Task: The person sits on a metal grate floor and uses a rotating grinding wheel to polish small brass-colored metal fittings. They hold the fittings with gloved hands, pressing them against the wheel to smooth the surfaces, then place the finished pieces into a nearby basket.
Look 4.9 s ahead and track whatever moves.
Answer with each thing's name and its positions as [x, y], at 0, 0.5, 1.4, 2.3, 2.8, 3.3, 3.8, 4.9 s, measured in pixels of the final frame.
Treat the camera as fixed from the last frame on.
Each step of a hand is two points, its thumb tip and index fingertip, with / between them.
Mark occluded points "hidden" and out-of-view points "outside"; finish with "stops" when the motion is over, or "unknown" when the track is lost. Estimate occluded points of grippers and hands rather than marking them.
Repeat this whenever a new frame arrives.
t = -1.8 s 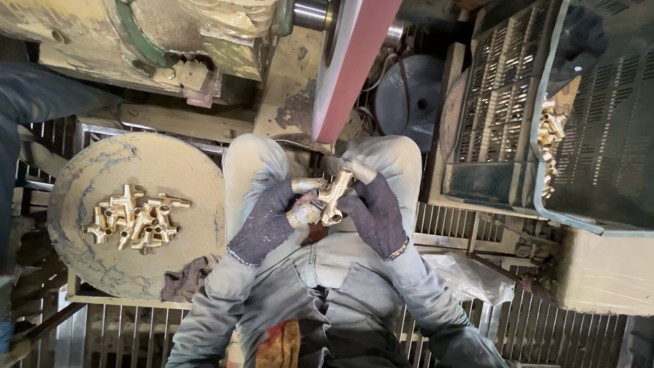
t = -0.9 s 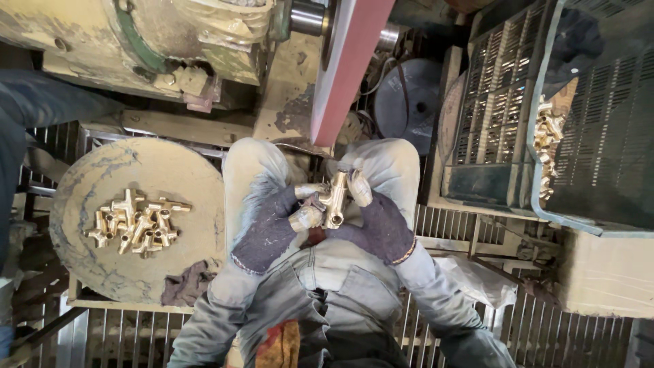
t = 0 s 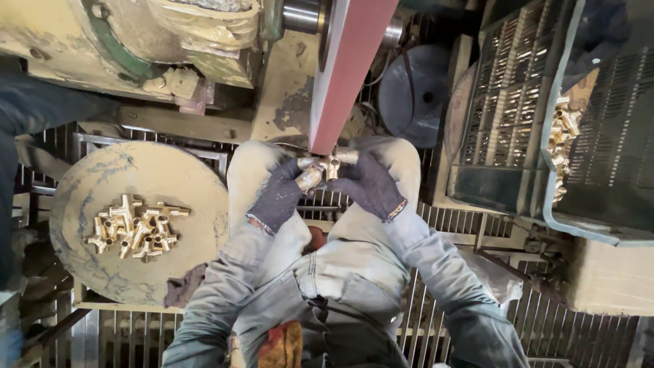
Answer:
brass cross-shaped fitting: [330, 167] [327, 162] [329, 205] [327, 204] [326, 206] [321, 218] [324, 223] [316, 218]
left hand: [316, 172]/[324, 165] [314, 168]/[320, 163] [304, 220]/[309, 195] [305, 221]/[309, 196] [303, 221]/[307, 193] [297, 227]/[300, 199] [298, 228]/[303, 205] [291, 240]/[294, 212]
right hand: [330, 186]/[329, 154] [329, 175]/[329, 152] [328, 233]/[327, 205] [326, 239]/[328, 200] [329, 241]/[334, 198] [324, 246]/[332, 197] [321, 241]/[331, 184] [317, 231]/[328, 221]

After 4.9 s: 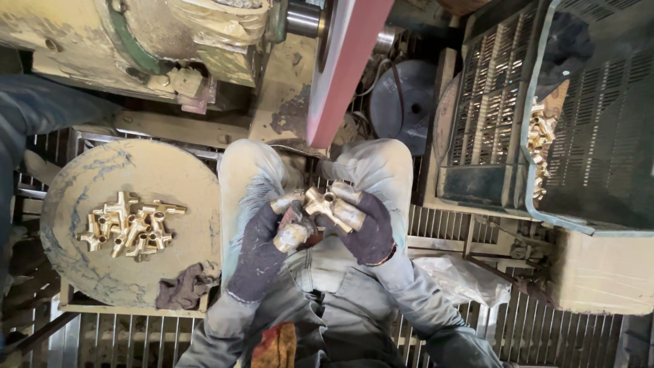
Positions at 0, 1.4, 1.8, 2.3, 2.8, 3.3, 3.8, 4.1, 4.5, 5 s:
brass cross-shaped fitting: [323, 205] [330, 185] [331, 165] [333, 159] [332, 153] [336, 205] [336, 196] [337, 180] [338, 153] [331, 153]
left hand: [299, 227]/[301, 200] [311, 188]/[318, 173] [316, 166]/[323, 159] [316, 161]/[321, 155] [317, 158]/[320, 151] [318, 212]/[318, 186] [317, 203]/[319, 179] [316, 189]/[322, 170] [319, 162]/[325, 155] [317, 158]/[322, 154]
right hand: [324, 219]/[335, 206] [338, 200]/[345, 176] [337, 177]/[339, 157] [345, 158]/[337, 151] [346, 138]/[340, 147] [349, 209]/[342, 191] [346, 202]/[348, 186] [346, 189]/[351, 168] [340, 163]/[345, 143] [336, 154]/[351, 149]

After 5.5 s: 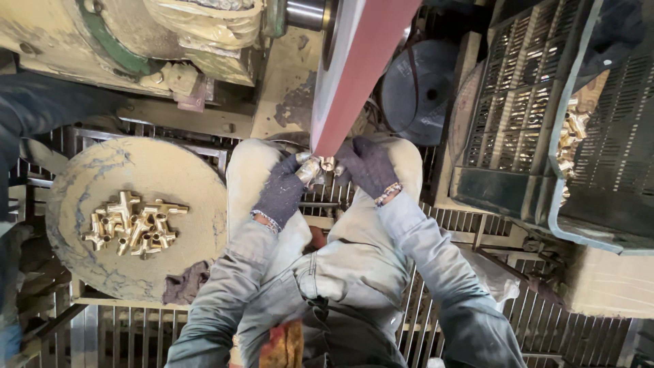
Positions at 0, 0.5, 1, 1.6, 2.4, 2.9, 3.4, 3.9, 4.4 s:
brass cross-shaped fitting: [327, 164] [327, 174] [327, 203] [330, 166] [330, 169] [331, 182] [323, 209] [313, 219] [317, 222]
left hand: [315, 163]/[322, 157] [313, 190]/[318, 173] [305, 221]/[314, 203] [312, 170]/[321, 164] [315, 161]/[321, 155] [314, 181]/[320, 167] [295, 233]/[295, 205] [291, 234]/[289, 210] [291, 240]/[288, 212]
right hand: [342, 156]/[339, 148] [340, 184]/[336, 175] [335, 220]/[336, 197] [338, 172]/[342, 154] [341, 162]/[342, 165] [347, 180]/[336, 173] [343, 212]/[318, 206] [317, 237]/[307, 218] [324, 238]/[320, 207]

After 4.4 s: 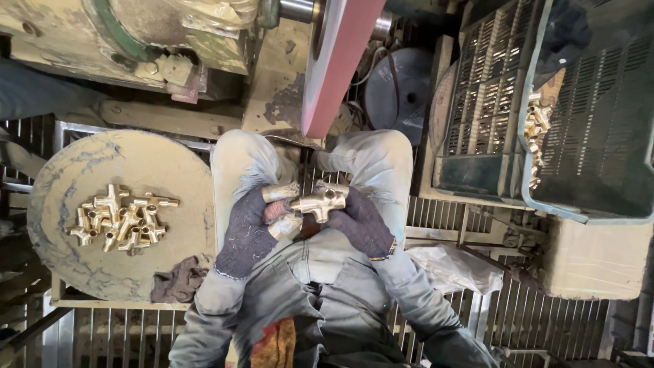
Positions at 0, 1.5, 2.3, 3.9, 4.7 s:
brass cross-shaped fitting: [320, 203] [329, 205] [332, 146] hidden hidden
left hand: [296, 221]/[291, 194] [305, 218]/[308, 192] [312, 153]/[316, 148] [309, 193]/[313, 185] [307, 182]/[313, 176]
right hand: [328, 218]/[322, 190] [331, 212]/[333, 192] [329, 154]/[331, 146] [576, 142]/[622, 138] outside

